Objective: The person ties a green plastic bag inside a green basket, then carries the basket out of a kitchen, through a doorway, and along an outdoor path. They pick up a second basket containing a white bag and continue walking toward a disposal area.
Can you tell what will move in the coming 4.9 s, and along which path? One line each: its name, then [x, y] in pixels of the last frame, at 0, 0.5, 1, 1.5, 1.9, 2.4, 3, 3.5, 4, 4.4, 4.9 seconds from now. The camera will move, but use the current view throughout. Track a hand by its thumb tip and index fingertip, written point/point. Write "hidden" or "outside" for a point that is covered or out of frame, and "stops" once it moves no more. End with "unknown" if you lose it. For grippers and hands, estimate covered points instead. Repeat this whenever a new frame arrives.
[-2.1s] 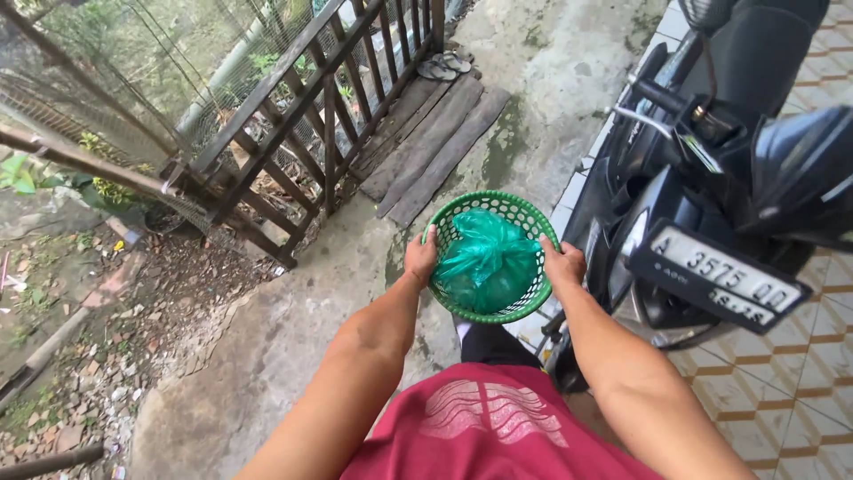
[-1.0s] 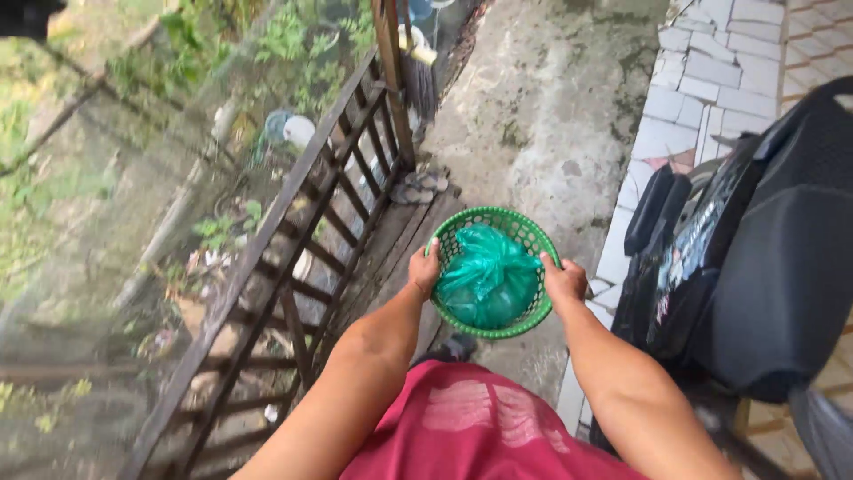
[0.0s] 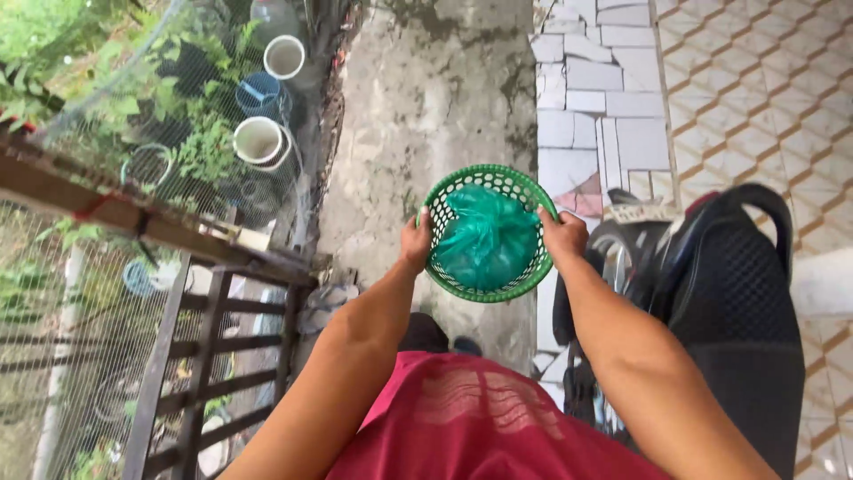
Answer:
green basket with tied green plastic bag: [488, 233] [475, 88] outside outside outside outside outside outside outside outside outside
left hand: [425, 205]/[434, 220] [422, 60]/[427, 79] outside outside outside outside outside outside outside outside outside
right hand: [539, 210]/[553, 232] [518, 58]/[529, 71] outside outside outside outside outside outside outside outside outside

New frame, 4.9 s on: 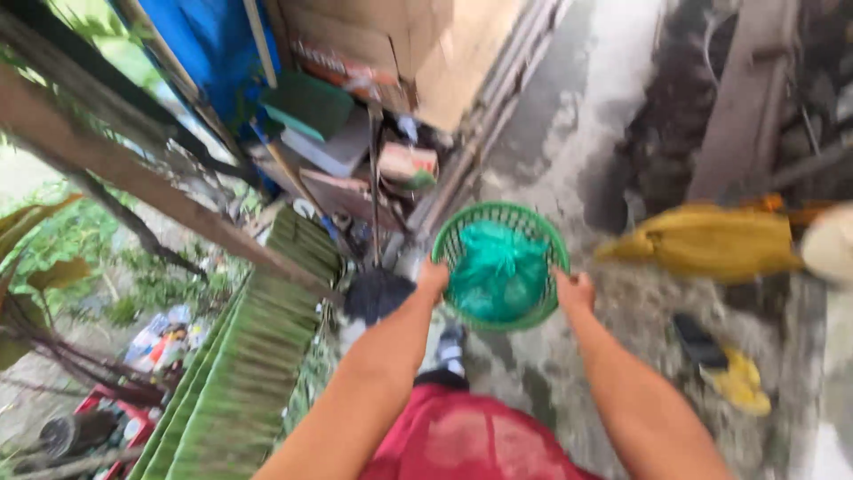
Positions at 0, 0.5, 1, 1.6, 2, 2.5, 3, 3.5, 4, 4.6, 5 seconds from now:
green basket with tied green plastic bag: [500, 265] [475, 181] [476, 150] [479, 166] [474, 163] [475, 162] [477, 157] [489, 144] [478, 162] stops
small cardboard box: [407, 164] [407, 164] [407, 164] [407, 164] [404, 159] [400, 150] [406, 138] [410, 138] stops
crumpled white plastic bag: hidden hidden hidden hidden hidden hidden [402, 127] [407, 140] [423, 145] [420, 155] [418, 162]
left hand: [445, 259]/[443, 250] [429, 186]/[424, 184] [434, 150]/[432, 157] [419, 153]/[409, 164] [421, 149]/[399, 165] [416, 141]/[397, 165] [402, 141]/[400, 158] [407, 163]/[406, 163] [415, 172]/[395, 153] [422, 170]/[414, 153] [420, 170]/[411, 162]
right hand: [553, 269]/[567, 279] [503, 208]/[506, 216] [495, 183]/[496, 183] [490, 187]/[490, 188] [488, 182]/[487, 181] [488, 180]/[488, 178] [491, 177]/[489, 178] [500, 168]/[499, 168] [490, 183]/[490, 184] stops

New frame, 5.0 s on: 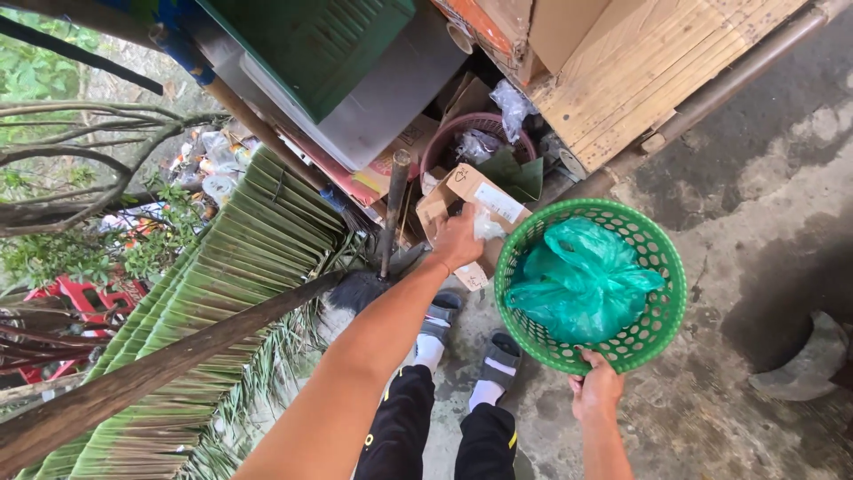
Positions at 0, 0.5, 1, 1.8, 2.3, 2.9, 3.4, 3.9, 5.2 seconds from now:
green basket with tied green plastic bag: [590, 287] [609, 275] [617, 267] [611, 261] [613, 258] [618, 267] [707, 317] outside hidden
small cardboard box: [471, 224] [471, 224] [471, 224] [471, 224] [471, 224] [479, 238] [478, 263] [462, 327] hidden
crumpled white plastic bag: [485, 227] [478, 236] [464, 214] [483, 145] [471, 152] [465, 163] stops
left hand: [482, 239]/[473, 210] [469, 229]/[472, 228] [436, 218]/[454, 211] [479, 176]/[476, 168] [469, 145]/[438, 141] [442, 222]/[429, 195] [422, 252]/[400, 223] [396, 343]/[319, 312] unknown
right hand: [586, 350]/[589, 347] [596, 347]/[600, 343] [606, 334]/[610, 335] [602, 327]/[613, 325] [602, 321]/[606, 320] [609, 335]/[614, 336] [688, 400]/[682, 400] outside outside

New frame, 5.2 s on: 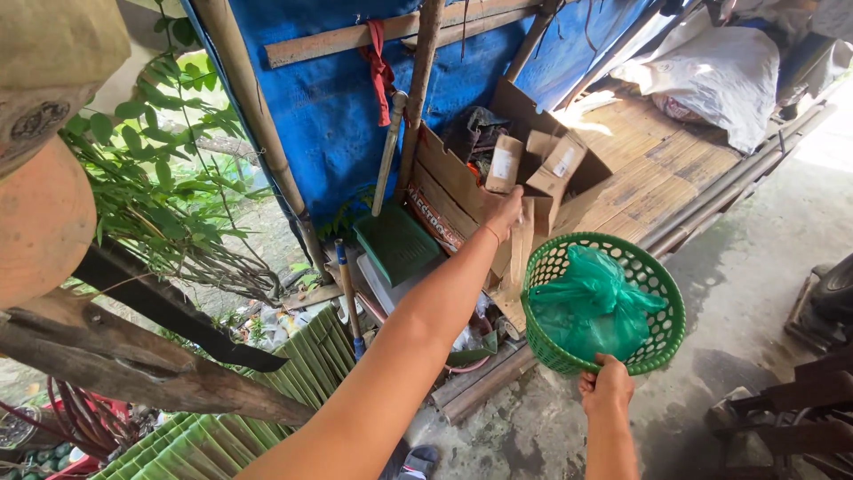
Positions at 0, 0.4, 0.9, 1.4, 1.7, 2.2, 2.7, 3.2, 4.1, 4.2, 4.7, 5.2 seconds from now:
green basket with tied green plastic bag: [604, 305] [581, 297] [577, 315] [537, 376] [527, 382] [530, 388] [544, 393] [584, 406] [733, 408] [739, 392] [769, 302] [831, 255]
pink plastic basket: [465, 343] [465, 343] [465, 343] [465, 343] [459, 339] [456, 346] [451, 356] [469, 362] [579, 319] [588, 310] [618, 268] [665, 240]
small cardboard box: [536, 187] [481, 158] stops
crumpled white plastic bag: [455, 321] [455, 321] [455, 321] [455, 321] [457, 325] [455, 331] [451, 339] [474, 343] [591, 299] [601, 289] [643, 239] [700, 209]
left hand: [520, 186]/[482, 185] [520, 220]/[506, 209] [504, 270]/[513, 274] [473, 359]/[464, 355] [464, 368]/[454, 366] [458, 360]/[459, 365] [453, 372]/[454, 371] [466, 383]/[468, 381] [584, 344]/[585, 343] [596, 331]/[598, 331] [639, 269]/[639, 271] [703, 228]/[704, 230]
right hand: [602, 356]/[599, 359] [589, 349]/[585, 352] [585, 366]/[584, 371] [544, 419]/[545, 424] [531, 419]/[532, 422] [531, 421]/[530, 423] [543, 428]/[543, 430] [581, 451]/[580, 454] [717, 454]/[714, 457] [724, 437]/[720, 442] [754, 335]/[751, 338] [826, 284]/[828, 286]

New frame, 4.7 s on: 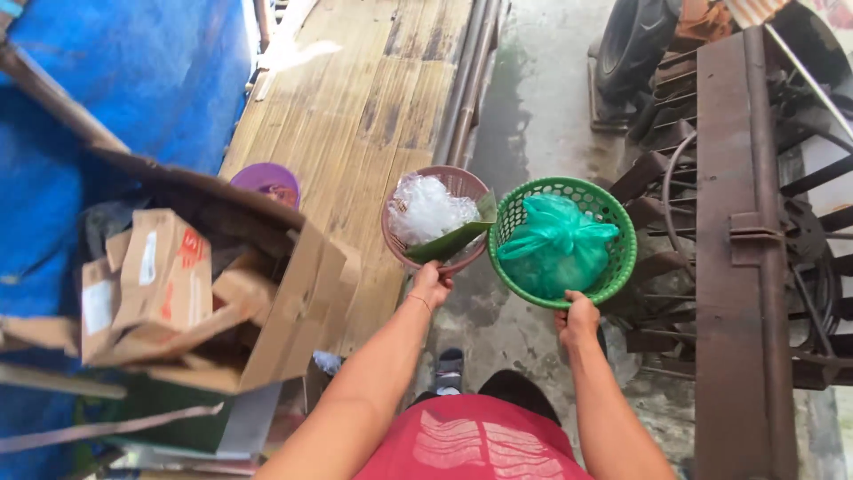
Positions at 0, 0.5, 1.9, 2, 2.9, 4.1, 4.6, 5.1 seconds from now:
green basket with tied green plastic bag: [562, 243] [589, 121] outside outside outside outside outside outside
pink plastic basket: [437, 220] [474, 123] outside outside outside outside outside outside
crumpled white plastic bag: [428, 211] [466, 114] outside outside outside outside outside outside
left hand: [441, 261]/[442, 261] [474, 152]/[476, 154] outside outside outside outside outside outside
right hand: [568, 290]/[567, 298] [600, 159]/[602, 162] outside outside outside outside outside outside

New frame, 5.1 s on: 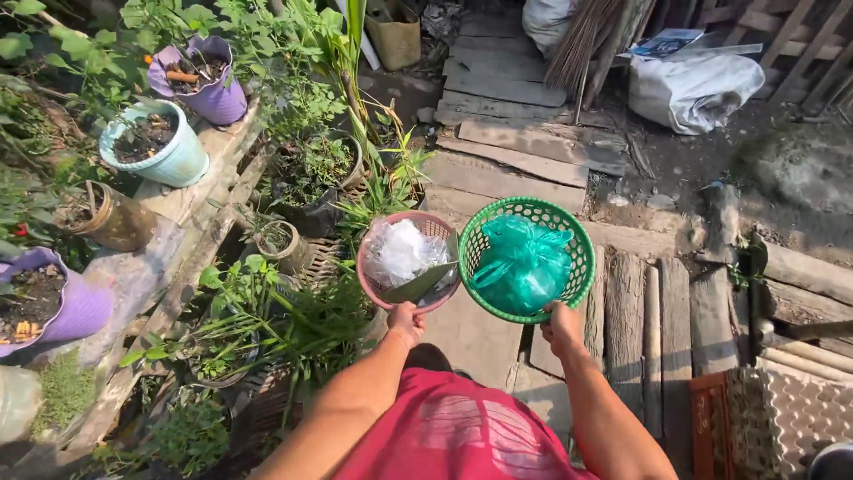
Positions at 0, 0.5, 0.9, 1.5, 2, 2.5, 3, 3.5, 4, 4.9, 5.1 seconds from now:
green basket with tied green plastic bag: [526, 260] [534, 120] [532, 45] outside hidden hidden hidden hidden hidden outside outside
pink plastic basket: [411, 261] [433, 145] [439, 84] [500, 36] hidden hidden hidden hidden hidden outside outside
crumpled white plastic bag: [404, 253] [427, 138] [432, 76] [493, 27] hidden hidden hidden hidden hidden outside outside
left hand: [416, 303]/[413, 306] [429, 180]/[431, 182] [439, 112]/[440, 114] [507, 66]/[507, 69] unknown
right hand: [548, 305]/[553, 310] [553, 155]/[555, 157] [553, 69]/[555, 72] outside unknown

